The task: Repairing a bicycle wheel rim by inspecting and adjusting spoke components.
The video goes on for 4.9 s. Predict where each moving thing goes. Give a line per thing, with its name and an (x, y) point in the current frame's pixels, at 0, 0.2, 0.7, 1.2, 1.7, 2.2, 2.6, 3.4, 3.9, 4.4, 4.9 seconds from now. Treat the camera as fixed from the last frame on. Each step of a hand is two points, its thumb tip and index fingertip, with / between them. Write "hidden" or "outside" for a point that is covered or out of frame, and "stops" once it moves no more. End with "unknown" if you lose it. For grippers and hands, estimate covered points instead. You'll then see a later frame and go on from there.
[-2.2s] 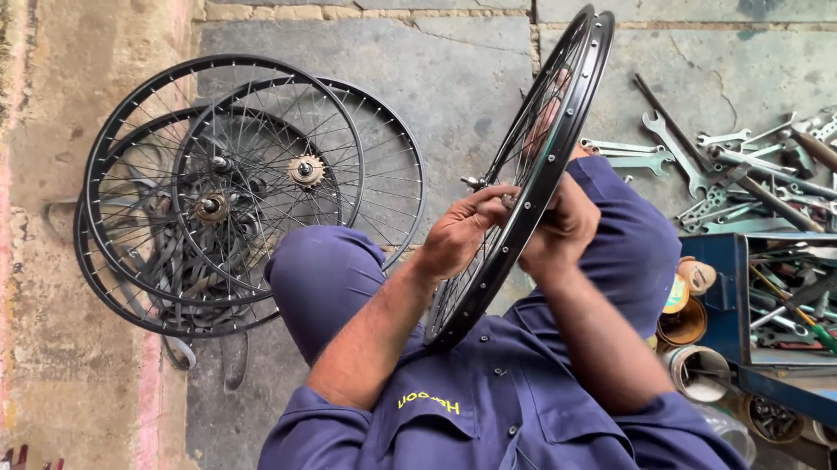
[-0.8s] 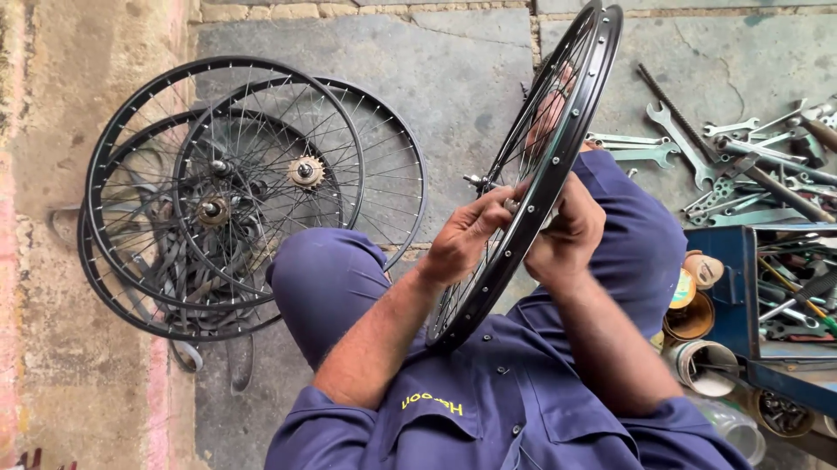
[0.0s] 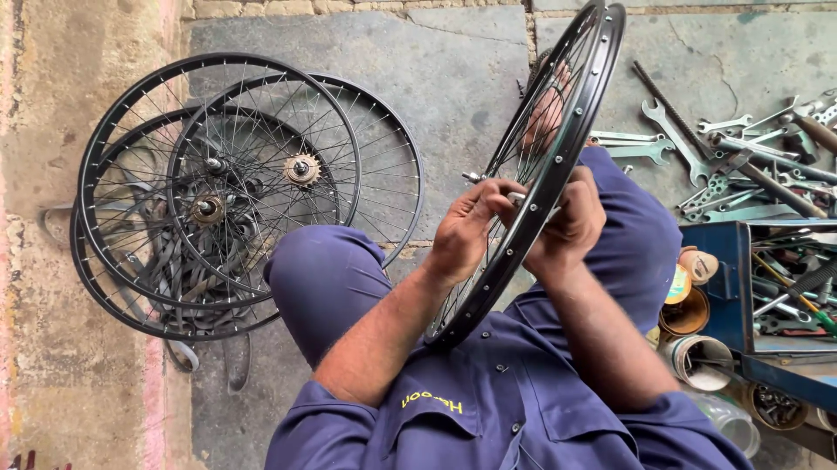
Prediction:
black spoked bicycle wheel: (526, 176) (519, 173) (522, 174) (526, 187) (544, 190) (500, 208) (512, 205) (540, 187) (503, 215) (499, 216) (494, 224)
small metal spoke key: (517, 198) (510, 193) (544, 217) (550, 217) (557, 217) (489, 222) hidden hidden hidden (497, 226) (489, 233)
left hand: (492, 193)/(516, 196) (492, 197)/(526, 195) (471, 185)/(516, 185) (518, 273)/(513, 179) (538, 275)/(509, 181) (502, 275)/(475, 198) (511, 275)/(484, 198) (560, 289)/(517, 188) (521, 283)/(495, 201) (502, 278)/(470, 200) (499, 290)/(469, 212)
right hand: (496, 200)/(551, 203) (519, 219)/(540, 192) (506, 225)/(516, 185) (532, 219)/(559, 189) (529, 215)/(541, 197) (463, 224)/(479, 196) (501, 229)/(489, 204) (526, 224)/(542, 189) (466, 229)/(471, 202) (469, 225)/(485, 215) (495, 236)/(479, 215)

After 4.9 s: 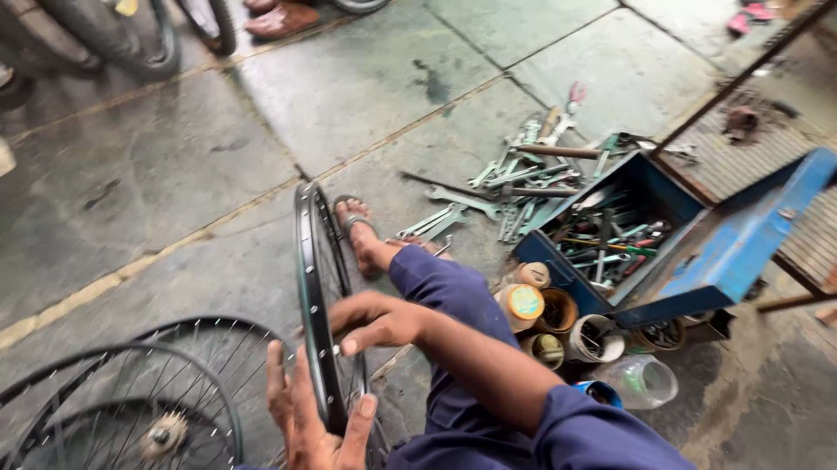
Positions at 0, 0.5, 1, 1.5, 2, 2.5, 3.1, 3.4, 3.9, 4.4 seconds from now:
black spoked bicycle wheel: (332, 342) (321, 336) (332, 334) (339, 301) (326, 306) (327, 326) (323, 326) (325, 322) (326, 298) (318, 315)
left hand: (367, 399)/(298, 353) (358, 399)/(286, 355) (367, 393)/(297, 348) (378, 376)/(300, 326) (379, 381)/(302, 327) (360, 390)/(289, 342) (361, 392)/(290, 344) (369, 387)/(297, 339) (375, 374)/(300, 321) (352, 392)/(284, 344)
right hand: (342, 349)/(320, 338) (322, 373)/(319, 339) (329, 364)/(309, 339) (362, 333)/(329, 317) (350, 340)/(325, 309) (325, 349)/(326, 328) (332, 367)/(304, 335) (332, 354)/(334, 322) (349, 309)/(326, 300) (316, 349)/(322, 332)

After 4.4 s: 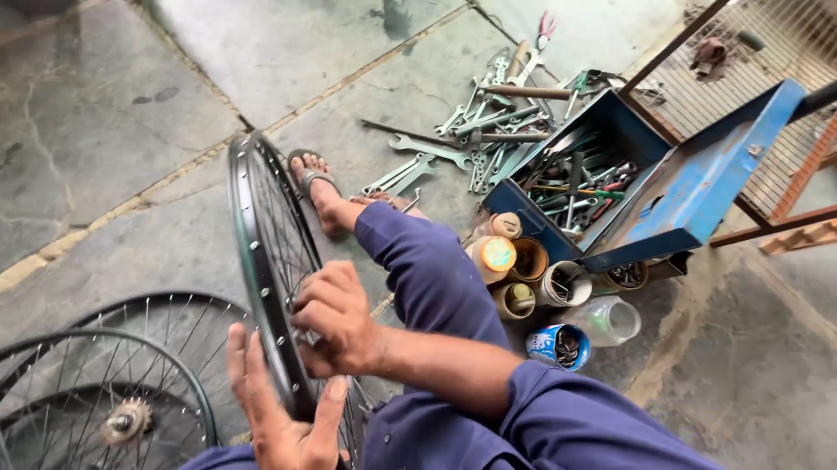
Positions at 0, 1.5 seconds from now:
small metal spoke key: (303, 334) (336, 315)
left hand: (335, 384)/(253, 339) (364, 382)/(275, 329)
right hand: (291, 340)/(297, 322) (287, 314)/(326, 304)

